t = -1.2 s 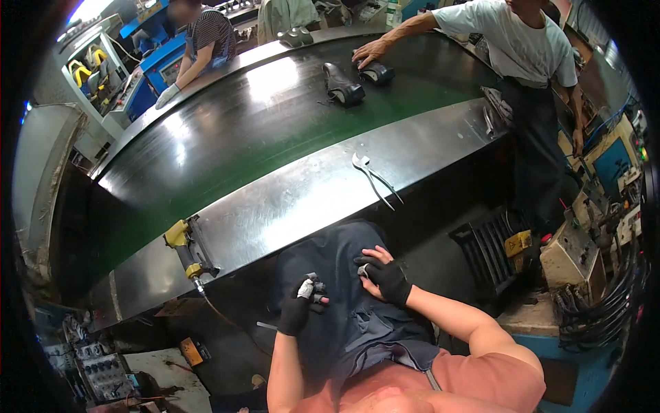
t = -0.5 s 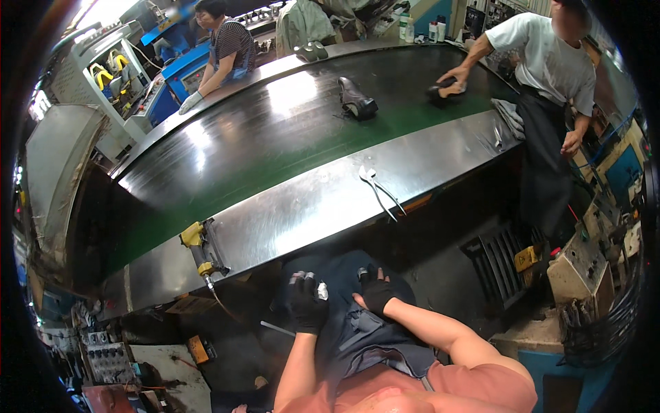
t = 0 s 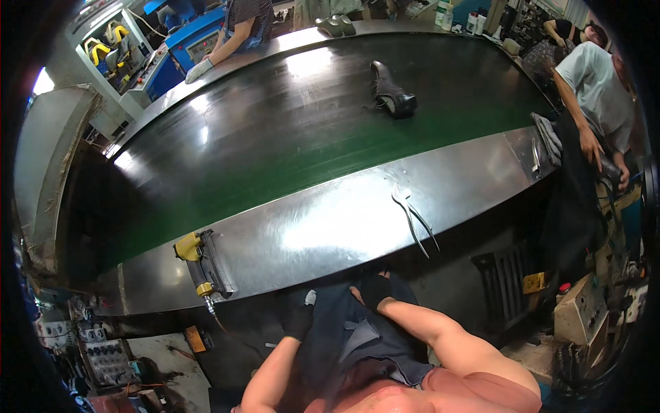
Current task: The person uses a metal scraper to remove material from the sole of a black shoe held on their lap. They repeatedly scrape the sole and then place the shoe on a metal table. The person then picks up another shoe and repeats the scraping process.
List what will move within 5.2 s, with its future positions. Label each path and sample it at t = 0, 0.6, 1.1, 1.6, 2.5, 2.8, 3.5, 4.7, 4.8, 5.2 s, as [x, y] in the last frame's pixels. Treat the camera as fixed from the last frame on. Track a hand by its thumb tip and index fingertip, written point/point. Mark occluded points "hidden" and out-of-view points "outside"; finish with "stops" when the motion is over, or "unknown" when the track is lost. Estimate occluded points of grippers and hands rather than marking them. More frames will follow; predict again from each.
left hand: [312, 295]/[286, 291] [313, 284]/[307, 278] [318, 279]/[312, 276] [318, 277]/[311, 278] [316, 281]/[316, 279] [316, 282]/[315, 279] [306, 281]/[299, 275] stops
right hand: [354, 290]/[365, 272] [357, 274]/[361, 263] [364, 276]/[374, 271] [366, 274]/[378, 274] [366, 275]/[374, 271] [366, 276]/[373, 271] [363, 282]/[372, 277] [368, 311]/[376, 297] [376, 306]/[387, 289] [370, 297]/[383, 276]

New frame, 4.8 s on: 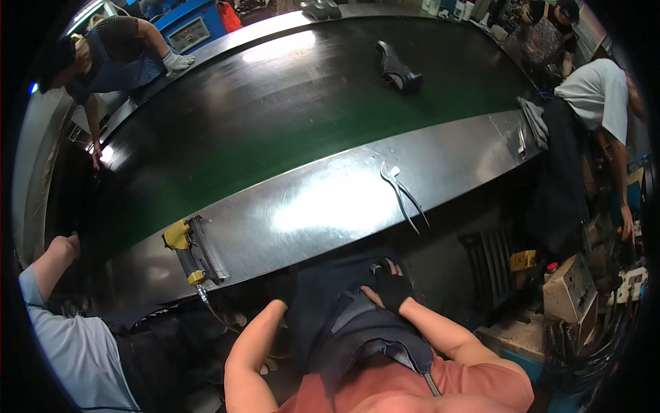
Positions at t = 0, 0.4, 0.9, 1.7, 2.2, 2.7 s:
right hand: [367, 285]/[376, 268] [359, 278]/[371, 256] [360, 279]/[370, 259] [363, 276]/[373, 255] stops

